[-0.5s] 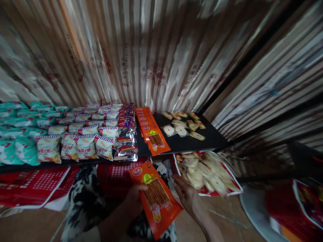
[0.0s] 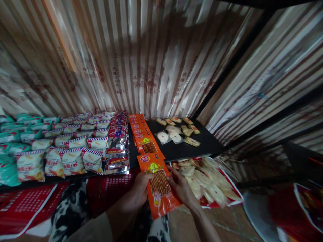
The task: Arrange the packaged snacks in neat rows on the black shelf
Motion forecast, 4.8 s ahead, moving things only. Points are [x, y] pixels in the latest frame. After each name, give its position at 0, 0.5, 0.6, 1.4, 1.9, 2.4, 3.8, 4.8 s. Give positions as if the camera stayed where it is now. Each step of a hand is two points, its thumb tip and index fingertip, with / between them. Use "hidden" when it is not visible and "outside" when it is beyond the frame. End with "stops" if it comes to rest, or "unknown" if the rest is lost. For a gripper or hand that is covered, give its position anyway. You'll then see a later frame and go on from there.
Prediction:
orange snack packet: [151, 180] [154, 157] [154, 156] [153, 154] [153, 155] [151, 155] [144, 155] [141, 157]
row of overlapping orange snack packets: [142, 132] [142, 132] [142, 132] [142, 132] [142, 132] [140, 127] [138, 127] [138, 129]

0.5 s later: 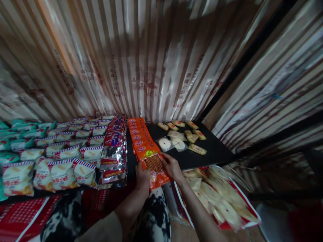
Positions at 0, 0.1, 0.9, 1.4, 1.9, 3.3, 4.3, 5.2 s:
orange snack packet: [154, 168] [154, 167] [153, 165] [153, 165] [151, 165] [144, 166] stops
left hand: [147, 168]/[145, 160] [146, 167]/[145, 161] [155, 163]/[155, 154] [156, 162]/[154, 153] [160, 165]/[154, 154] [151, 168]/[147, 155] [146, 167]/[145, 158] [148, 169]/[145, 156]
right hand: [161, 158]/[158, 154] [161, 158]/[157, 153] [160, 159]/[156, 154] [159, 153]/[156, 149] [151, 144]/[149, 140] [149, 130]/[147, 130] [127, 129]/[128, 124] [144, 124]/[143, 124]

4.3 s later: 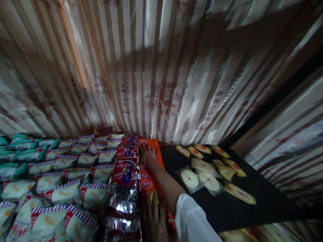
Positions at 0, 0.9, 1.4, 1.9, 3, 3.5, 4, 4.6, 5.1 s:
left hand: [165, 215]/[163, 199] [170, 224]/[164, 200] [174, 227]/[164, 200] [171, 226]/[163, 200] [174, 230]/[163, 201] outside outside outside outside
right hand: [139, 153]/[139, 146] [161, 150]/[157, 147] [169, 160]/[165, 155] [171, 173]/[165, 165] [186, 195]/[176, 181] outside/[190, 228] outside/[183, 234] [188, 217]/[184, 200] [183, 221]/[185, 200]

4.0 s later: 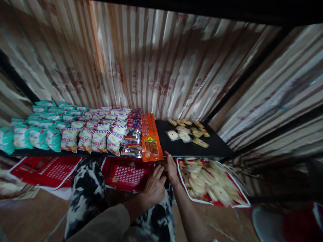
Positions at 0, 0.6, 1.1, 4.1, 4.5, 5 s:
left hand: [163, 186]/[167, 179] [156, 177]/[163, 172] [167, 194]/[172, 186] [159, 147]/[156, 141] stops
right hand: [169, 155]/[165, 152] [169, 146]/[168, 142] [166, 150]/[170, 144] [155, 120]/[153, 118] [145, 125]/[143, 122] [144, 127]/[142, 124]

